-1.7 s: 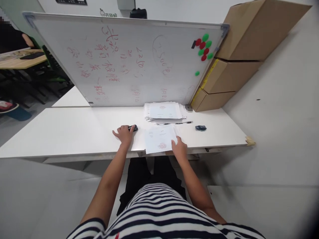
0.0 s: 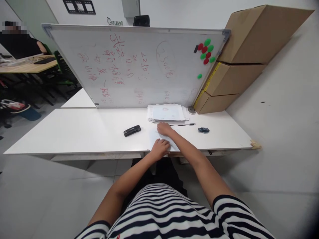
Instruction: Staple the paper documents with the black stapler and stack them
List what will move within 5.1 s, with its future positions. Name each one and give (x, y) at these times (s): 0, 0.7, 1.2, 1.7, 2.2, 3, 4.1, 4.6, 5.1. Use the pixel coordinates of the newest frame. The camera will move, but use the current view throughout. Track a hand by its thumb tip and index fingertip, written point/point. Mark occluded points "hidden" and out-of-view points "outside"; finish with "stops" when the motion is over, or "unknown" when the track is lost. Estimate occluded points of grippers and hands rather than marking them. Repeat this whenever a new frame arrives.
left hand: (169, 152)/(170, 146) (170, 156)/(170, 149) (167, 157)/(168, 151) (162, 155)/(168, 150) (160, 153)/(165, 149) (156, 162)/(157, 152) (126, 171)/(122, 164) (127, 169)/(123, 162) (137, 152)/(133, 143)
right hand: (158, 128)/(159, 128) (160, 131)/(159, 134) (160, 133)/(159, 134) (157, 134)/(156, 134) (155, 134)/(155, 133) (168, 122)/(165, 117) (171, 117)/(170, 118) (170, 118)/(169, 118) (170, 117)/(169, 113)

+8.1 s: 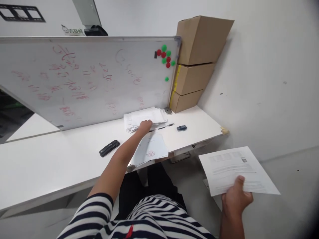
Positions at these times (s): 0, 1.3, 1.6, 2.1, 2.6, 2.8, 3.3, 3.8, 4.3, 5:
black stapler: (109, 148) (109, 148) (109, 148) (109, 148) (109, 148) (109, 148) (109, 148) (109, 148) (112, 148) (117, 157)
pale blue document with red stamp: (235, 171) (179, 150) (173, 151) (139, 139) (139, 142) (140, 142) (145, 153) (160, 169) (182, 171) (143, 165)
left hand: (150, 126)/(151, 124) (182, 175)/(184, 166) (171, 175)/(176, 164) (134, 146)/(135, 140) (131, 148)/(133, 146) (132, 150)/(134, 148) (128, 161)/(133, 154) (144, 171)/(149, 166) (118, 148)/(111, 148) (119, 162)/(117, 156)
right hand: (238, 175)/(242, 174) (181, 166)/(179, 157) (179, 163)/(180, 153) (143, 140)/(142, 137) (139, 145)/(141, 140) (141, 147)/(141, 141) (168, 163)/(155, 157) (165, 172)/(164, 168) (188, 183)/(188, 177) (152, 166)/(152, 164)

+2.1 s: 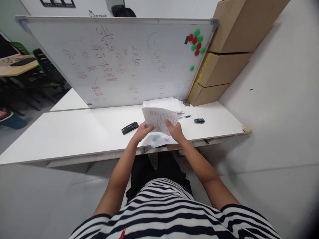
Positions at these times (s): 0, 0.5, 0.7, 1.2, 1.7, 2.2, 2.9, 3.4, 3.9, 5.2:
black stapler: (130, 127) (130, 127) (130, 127) (130, 127) (130, 127) (132, 127) (136, 135) (135, 136) (133, 136) (132, 134)
pale blue document with red stamp: (161, 120) (159, 124) (161, 124) (165, 134) (175, 151) (196, 157) (159, 144) (155, 146) (157, 147) (173, 136)
left hand: (156, 126)/(156, 122) (152, 128)/(152, 128) (153, 129)/(154, 129) (150, 138)/(154, 133) (161, 150)/(166, 146) (136, 129)/(131, 128) (138, 140)/(136, 135) (137, 141)/(136, 135) (146, 123)/(139, 120) (124, 129)/(126, 134)
right hand: (166, 121)/(163, 119) (159, 127)/(160, 124) (161, 128)/(161, 124) (188, 144)/(174, 139) (181, 154)/(178, 152) (202, 168)/(201, 164) (168, 148)/(168, 147) (163, 146)/(163, 145) (163, 148)/(163, 145) (184, 142)/(183, 140)

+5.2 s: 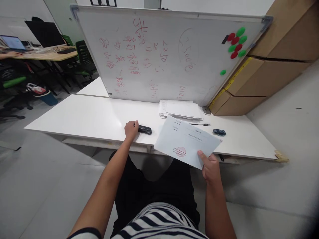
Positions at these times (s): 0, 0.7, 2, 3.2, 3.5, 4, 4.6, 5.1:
pale blue document with red stamp: (186, 141) (184, 145) (176, 138) stops
right hand: (199, 150)/(197, 147) (196, 152)/(195, 151) (183, 117)/(179, 111) (185, 114)/(184, 115) (182, 114)/(183, 114) (180, 113)/(181, 115) (175, 114)/(179, 116) (179, 111)/(181, 112)

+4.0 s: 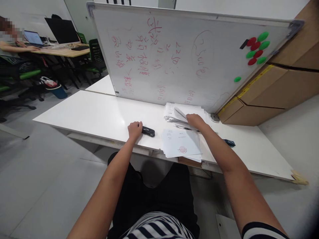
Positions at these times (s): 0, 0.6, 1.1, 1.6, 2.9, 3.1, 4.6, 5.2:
white paper document: (185, 114) (185, 115) (182, 114) (186, 113) (192, 163) (193, 160) (250, 188) (188, 150)
left hand: (140, 122)/(141, 129) (141, 122)/(141, 129) (141, 122)/(141, 129) (141, 122)/(141, 128) (178, 149)/(172, 156) (177, 145)/(171, 153) (196, 119)/(193, 113) (173, 150)/(174, 146)
right hand: (187, 118)/(188, 120) (182, 119)/(186, 121) (186, 116)/(188, 117) (196, 119)/(195, 119) (211, 168)/(207, 174) (210, 168)/(204, 169) (258, 205)/(254, 200) (179, 172)/(180, 162)

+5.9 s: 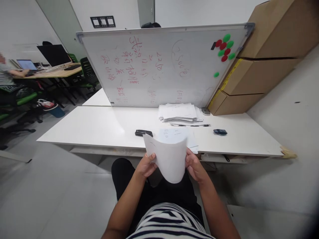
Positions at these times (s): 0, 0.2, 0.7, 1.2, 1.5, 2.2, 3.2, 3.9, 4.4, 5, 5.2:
black stapler: (144, 133) (144, 133) (144, 133) (144, 133) (144, 133) (146, 132) (148, 137) (149, 140) (149, 140) (146, 136) (147, 136)
white paper document: (168, 156) (166, 151) (162, 144) (166, 134) (166, 135) (183, 153) (163, 154) (163, 154) (166, 155) (178, 152) (178, 153)
left hand: (155, 153)/(158, 146) (152, 146)/(153, 143) (147, 144)/(146, 142) (157, 135)/(154, 133) (158, 140)/(157, 137) (149, 135)/(150, 132) (155, 141)/(155, 138) (156, 126)/(154, 127) (145, 128)/(148, 134) (139, 127)/(141, 131) (139, 128)/(141, 131)
right hand: (185, 156)/(180, 145) (185, 156)/(182, 154) (185, 150)/(184, 151) (175, 136)/(178, 130) (175, 139)/(173, 136) (192, 158)/(191, 156) (169, 158)/(168, 157) (167, 163)/(166, 165) (175, 162)/(173, 161) (188, 159)/(186, 159) (191, 160)/(188, 157)

